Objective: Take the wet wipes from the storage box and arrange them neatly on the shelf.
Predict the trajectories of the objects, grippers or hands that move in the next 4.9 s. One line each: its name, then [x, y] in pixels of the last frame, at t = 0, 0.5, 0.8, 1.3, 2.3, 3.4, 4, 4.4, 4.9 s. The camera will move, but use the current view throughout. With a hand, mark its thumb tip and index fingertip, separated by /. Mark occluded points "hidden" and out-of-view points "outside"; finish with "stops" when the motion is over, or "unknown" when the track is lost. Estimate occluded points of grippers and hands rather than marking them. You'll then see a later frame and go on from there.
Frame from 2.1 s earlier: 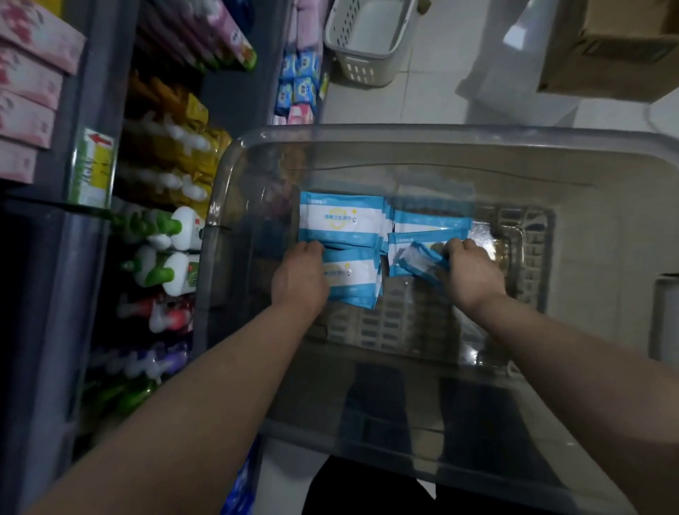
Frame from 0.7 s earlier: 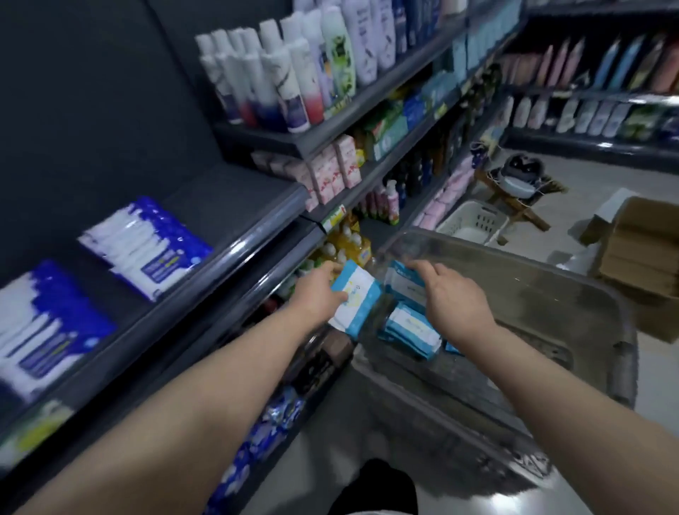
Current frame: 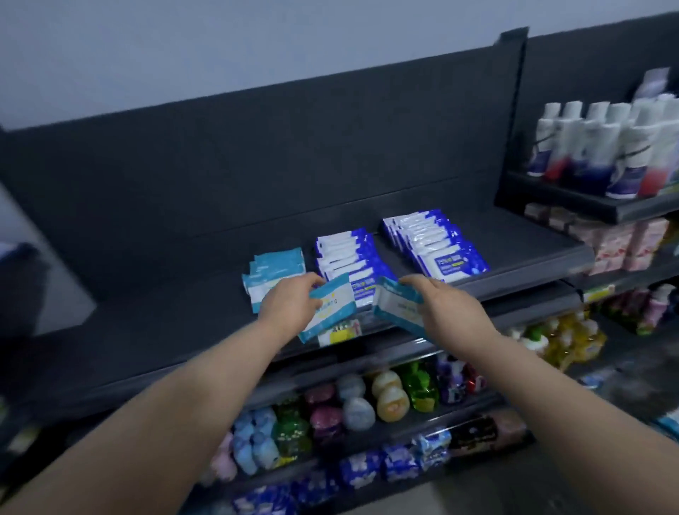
teal and white wet wipes pack: [329, 308] [271, 295] [255, 297] hidden hidden hidden hidden hidden hidden
teal and white wet wipes pack: [400, 306] [303, 287] [277, 295] stops
left hand: [320, 298]/[322, 279] [263, 288]/[266, 277] [258, 282]/[256, 273] [273, 269]/[283, 266] outside outside [673, 468]/outside [676, 457]/outside outside
right hand: [416, 310]/[403, 275] [314, 284]/[301, 264] [290, 286]/[270, 274] [309, 281]/[301, 271] outside outside outside outside outside

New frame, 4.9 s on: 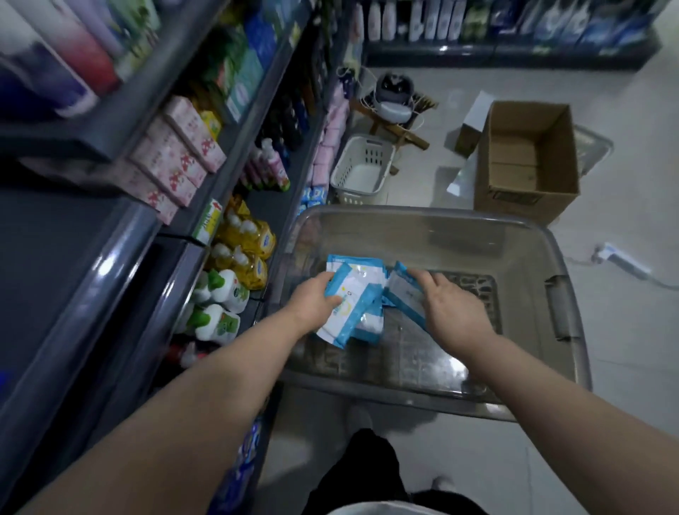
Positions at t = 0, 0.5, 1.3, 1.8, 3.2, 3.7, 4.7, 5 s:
teal and white wet wipes pack: [348, 305] outside hidden outside hidden hidden hidden hidden
teal and white wet wipes pack: [406, 294] [279, 455] outside outside outside stops
left hand: [340, 297]/[335, 273] outside/[160, 464] unknown
right hand: [425, 303]/[411, 262] [315, 457]/[246, 421] unknown

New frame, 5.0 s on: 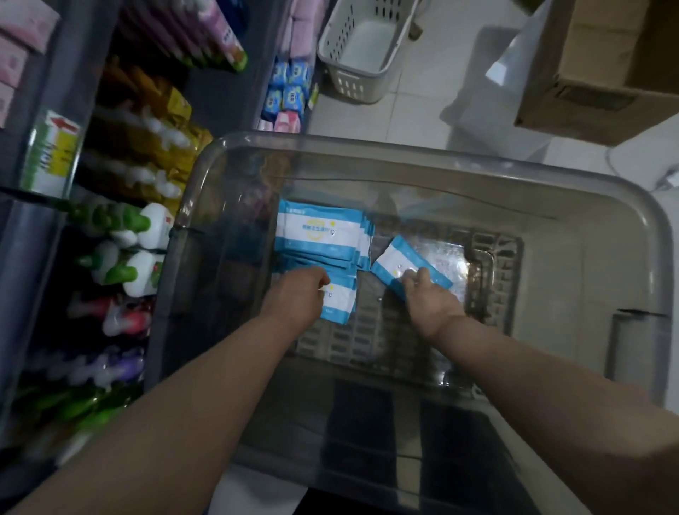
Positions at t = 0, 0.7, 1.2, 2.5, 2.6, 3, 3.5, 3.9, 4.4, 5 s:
teal and white wet wipes pack: [332, 297] [325, 295] [328, 295] outside outside outside outside outside hidden hidden
teal and white wet wipes pack: [408, 268] [404, 300] [392, 309] hidden hidden hidden hidden outside outside outside
left hand: [318, 287]/[326, 280] [295, 287]/[303, 275] [303, 292]/[311, 275] outside outside unknown
right hand: [415, 296]/[405, 275] [416, 294]/[408, 271] [406, 314]/[398, 290] unknown

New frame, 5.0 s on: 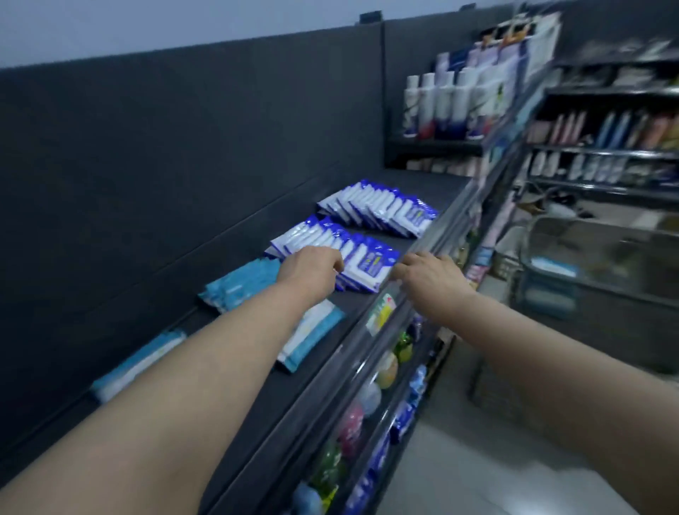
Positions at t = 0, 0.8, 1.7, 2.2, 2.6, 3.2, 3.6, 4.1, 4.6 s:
teal and white wet wipes pack: [554, 267] [554, 267] [554, 267] [554, 267] [555, 270] [613, 282] [616, 286] stops
left hand: [327, 269]/[341, 264] [597, 257]/[605, 258] [559, 258]/[559, 259] [538, 282]/[536, 282] [539, 285]/[538, 285] [569, 284]/[586, 281] [558, 277]/[572, 264] [574, 285]/[549, 276] [567, 285]/[577, 284]
right hand: [404, 283]/[387, 274] outside/[678, 282] [631, 274]/[620, 272] [561, 273]/[547, 261] [563, 275]/[564, 268] [633, 290]/[628, 283] [632, 293]/[630, 286] stops

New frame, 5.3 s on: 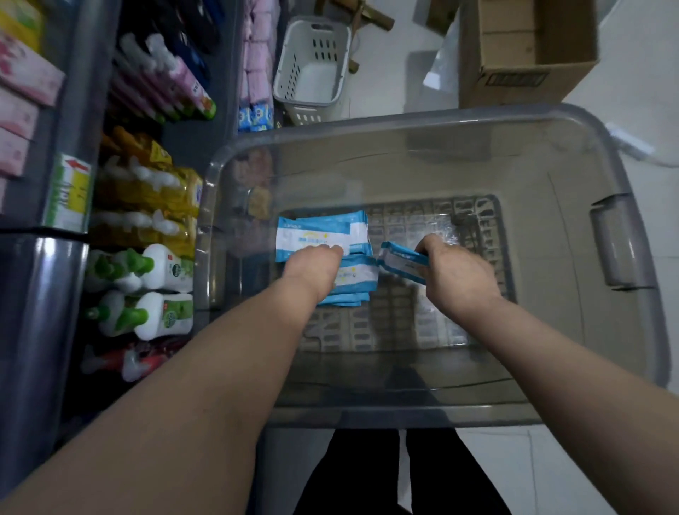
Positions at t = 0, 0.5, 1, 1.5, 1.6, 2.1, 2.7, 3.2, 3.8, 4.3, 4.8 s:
teal and white wet wipes pack: [404, 263] [372, 296] outside hidden hidden hidden hidden hidden hidden hidden hidden
teal and white wet wipes pack: [346, 274] [281, 271] outside hidden hidden hidden hidden hidden hidden hidden hidden
left hand: [322, 273]/[328, 256] [252, 293]/[248, 222] outside unknown
right hand: [437, 270]/[422, 247] [425, 302]/[389, 257] outside unknown

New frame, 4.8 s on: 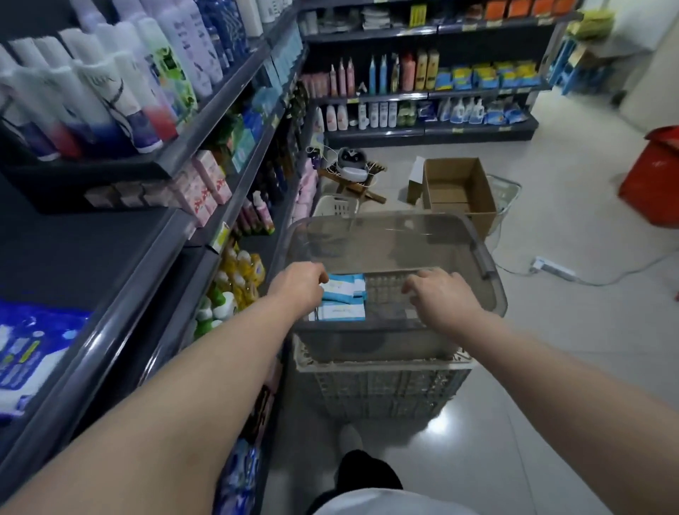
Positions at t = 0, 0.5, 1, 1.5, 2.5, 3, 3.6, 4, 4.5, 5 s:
teal and white wet wipes pack: [336, 288] [336, 288] [337, 287] [325, 292] [282, 251] outside hidden hidden hidden hidden
teal and white wet wipes pack: [342, 311] [342, 311] [342, 311] [349, 312] [331, 243] [87, 427] hidden hidden hidden hidden
left hand: [318, 284]/[326, 277] [321, 281]/[327, 277] [323, 282]/[326, 278] [317, 303]/[312, 297] [264, 258]/[263, 236] outside unknown
right hand: [414, 293]/[403, 283] [389, 284]/[381, 279] [379, 296]/[373, 295] [349, 316]/[346, 301] [352, 238]/[334, 225] [134, 385]/[68, 378] unknown

